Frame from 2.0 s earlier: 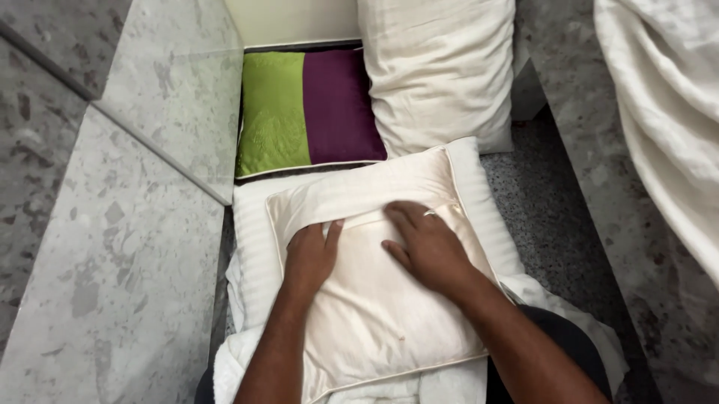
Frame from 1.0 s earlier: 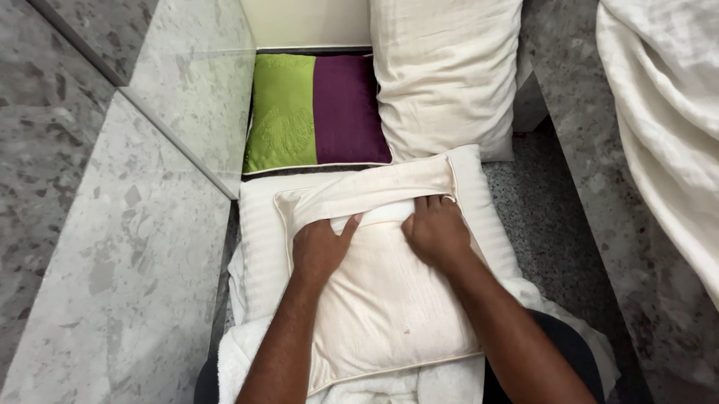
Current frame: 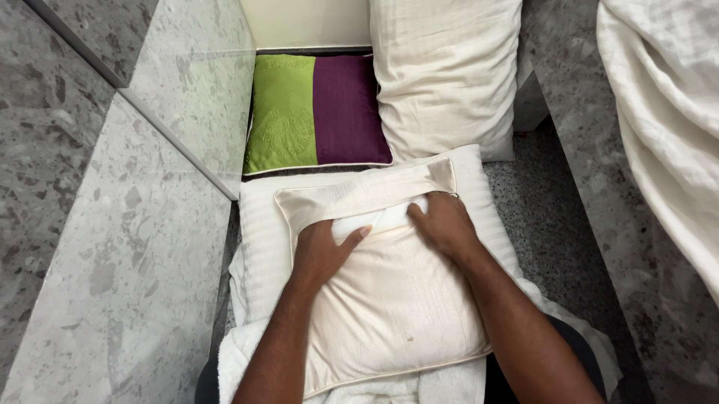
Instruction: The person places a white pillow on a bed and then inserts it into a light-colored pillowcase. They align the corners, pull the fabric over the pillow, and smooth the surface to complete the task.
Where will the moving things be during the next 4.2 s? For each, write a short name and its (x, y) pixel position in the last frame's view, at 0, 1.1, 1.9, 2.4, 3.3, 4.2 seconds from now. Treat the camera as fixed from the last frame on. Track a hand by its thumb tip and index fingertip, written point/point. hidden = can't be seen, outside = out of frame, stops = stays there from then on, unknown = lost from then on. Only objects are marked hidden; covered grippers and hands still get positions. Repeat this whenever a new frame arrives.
cream satin pillowcase: (384, 283) (394, 304) (394, 298) (394, 299) (403, 321) (396, 317)
small white pillow insert: (382, 220) (380, 237) (379, 223) (377, 224) (396, 247) (370, 229)
left hand: (368, 230)/(341, 225) (298, 222)/(303, 227) (327, 212)/(316, 210) (319, 234)/(309, 220) (323, 271)/(318, 273) (280, 228)/(292, 228)
right hand: (410, 207)/(426, 201) (427, 204)/(426, 218) (421, 202)/(415, 187) (423, 202)/(438, 193) (445, 183)/(437, 217) (441, 218)/(435, 182)

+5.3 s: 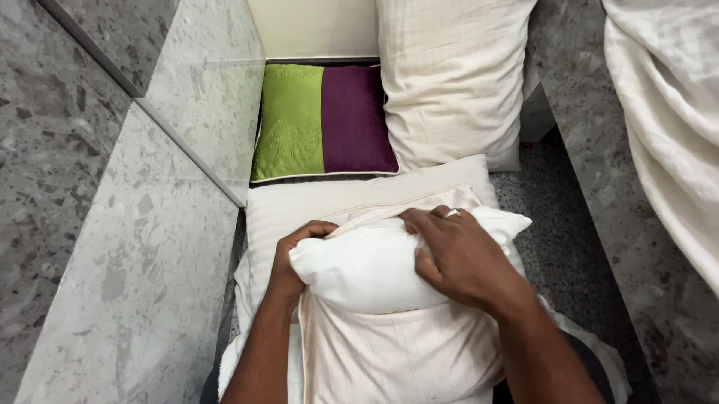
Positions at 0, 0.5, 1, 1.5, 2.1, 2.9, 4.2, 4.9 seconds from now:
cream satin pillowcase: (399, 348) (395, 349) (395, 350) (397, 355) (398, 319) (399, 317) stops
small white pillow insert: (384, 267) (376, 264) (375, 265) (379, 274) (378, 225) (377, 220) (377, 220) (368, 216)
left hand: (331, 248)/(339, 233) (318, 236)/(326, 235) (312, 223)/(315, 246) (310, 237)/(317, 231) (301, 218)/(305, 201) (290, 217)/(288, 211) (261, 215)/(286, 212) (295, 222)/(289, 218)
right hand: (417, 258)/(408, 218) (383, 281)/(392, 220) (385, 279)/(388, 225) (398, 295)/(403, 258) (427, 225)/(454, 175) (466, 186)/(456, 187) (496, 178)/(481, 187) (463, 194)/(460, 189)

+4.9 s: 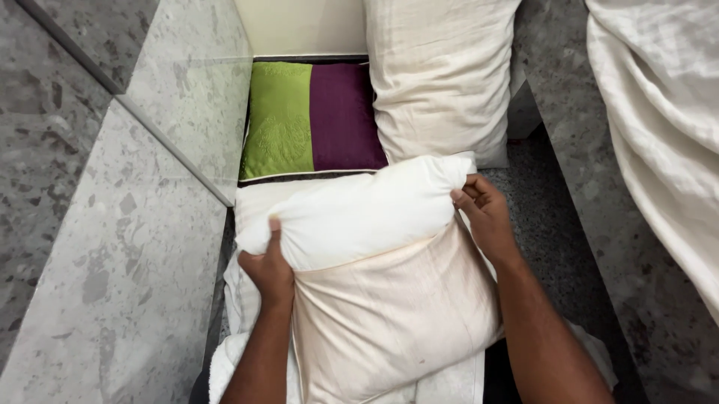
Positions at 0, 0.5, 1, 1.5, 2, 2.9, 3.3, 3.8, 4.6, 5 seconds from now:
cream satin pillowcase: (391, 312) (376, 226) (411, 200) (421, 207) (425, 199) (440, 204) (436, 205) (418, 211) (417, 224) (414, 213)
small white pillow insert: (359, 217) (275, 199) (344, 179) (350, 174) (358, 187) (362, 228) (351, 228) (332, 219) (330, 271) (335, 278)
left hand: (286, 223)/(280, 219) (237, 249)/(241, 238) (346, 267)/(319, 225) (359, 268)/(359, 247) (361, 286)/(341, 236) (389, 303)/(347, 265) (373, 274)/(346, 218) (309, 245)/(306, 234) (256, 215)/(260, 206) (276, 218)/(285, 218)
right hand: (453, 193)/(451, 188) (410, 230)/(412, 201) (379, 271)/(380, 253) (367, 294)/(372, 246) (405, 274)/(399, 247) (420, 251)/(434, 254) (410, 266)/(407, 264) (391, 282)/(386, 276) (384, 304)/(389, 297) (387, 271)/(390, 232)

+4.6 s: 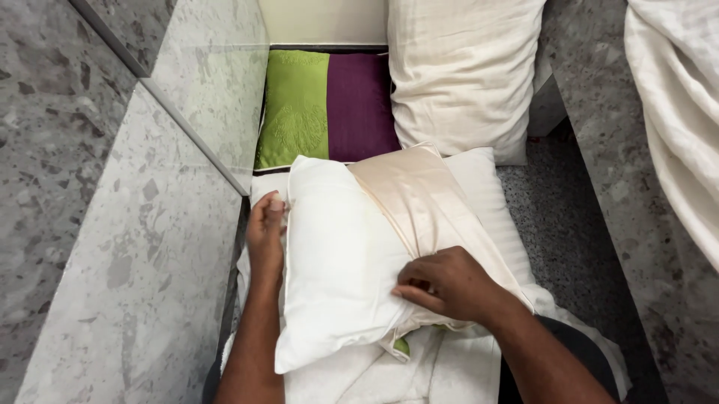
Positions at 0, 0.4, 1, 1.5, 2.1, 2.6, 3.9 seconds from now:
cream satin pillowcase: (433, 215) (429, 205) (426, 195) (409, 149) (399, 160) (398, 162) (389, 168)
small white pillow insert: (343, 260) (347, 267) (376, 278) (416, 265) (453, 244) (453, 241) (427, 258)
left hand: (270, 201)/(273, 192) (290, 205)/(297, 205) (280, 205)/(300, 204) (342, 252)/(338, 230) (359, 252)/(352, 240) (340, 227)/(342, 230) (305, 202)/(306, 198)
right hand: (397, 295)/(402, 289) (401, 262)/(405, 223) (431, 235)/(427, 223) (454, 203)/(457, 206) (367, 290)/(355, 238) (385, 270)/(369, 248) (372, 310)/(370, 259)

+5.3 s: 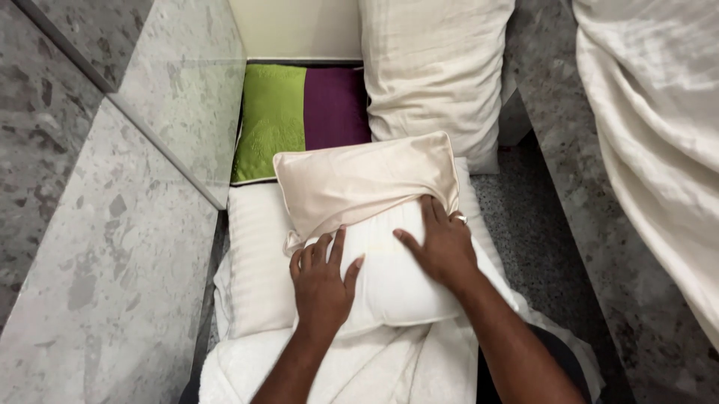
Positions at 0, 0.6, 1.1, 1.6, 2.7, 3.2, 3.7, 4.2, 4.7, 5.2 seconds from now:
cream satin pillowcase: (365, 180) (376, 181) (372, 180) (377, 189) (373, 191) (375, 194) (370, 200) stops
small white pillow insert: (393, 269) (389, 279) (382, 278) (395, 293) (392, 294) (397, 296) (398, 300) (397, 312) (392, 312) (417, 305)
left hand: (361, 261)/(340, 228) (330, 245)/(324, 206) (323, 228)/(312, 198) (331, 237)/(331, 226) (289, 219)/(296, 226) (294, 218)/(301, 222) (284, 213)/(291, 222) (273, 209)/(278, 216) (278, 207)/(273, 212) (409, 268)/(401, 237)
right hand: (395, 232)/(428, 195) (418, 220)/(420, 212) (375, 259)/(412, 207) (328, 301)/(353, 225) (344, 271)/(336, 250) (322, 312)/(311, 290) (326, 329)/(324, 321) (321, 366)/(317, 355) (406, 275)/(394, 250) (460, 236)/(458, 245)

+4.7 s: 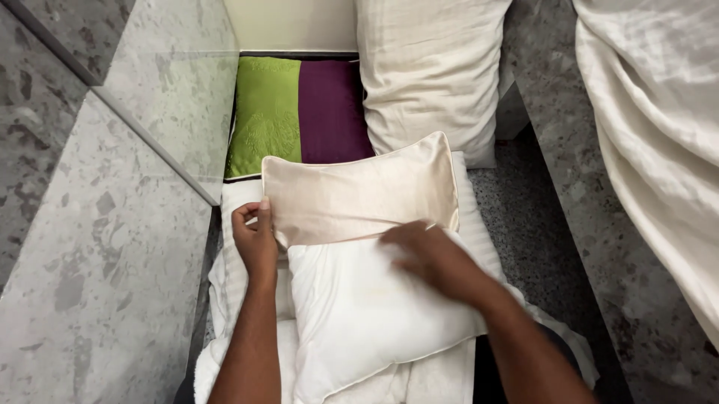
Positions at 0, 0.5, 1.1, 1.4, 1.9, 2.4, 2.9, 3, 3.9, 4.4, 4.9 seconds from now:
cream satin pillowcase: (362, 198) (363, 197) (368, 210) (369, 210) (366, 212) (368, 209) (377, 203) (374, 205) (373, 200) stops
small white pillow insert: (382, 305) (407, 298) (387, 323) (387, 324) (385, 327) (382, 324) (389, 311) (389, 312) (387, 309) (375, 310) (379, 306)
left hand: (266, 202)/(261, 208) (398, 261)/(389, 230) (465, 327)/(458, 278) (465, 327)/(459, 287) (464, 326)/(448, 302) (453, 310)/(451, 305) (468, 326)/(460, 321) (465, 323)/(459, 318) (332, 253)/(341, 243) (339, 252)/(336, 247) (350, 254)/(340, 235)
right hand: (395, 268)/(383, 243) (451, 228)/(449, 236) (450, 229)/(461, 252) (456, 218)/(463, 238) (452, 209)/(453, 226) (460, 192)/(454, 204) (472, 176)/(464, 179) (468, 179)/(459, 184) (428, 222)/(436, 203) (379, 268)/(386, 243) (379, 260)/(384, 225)

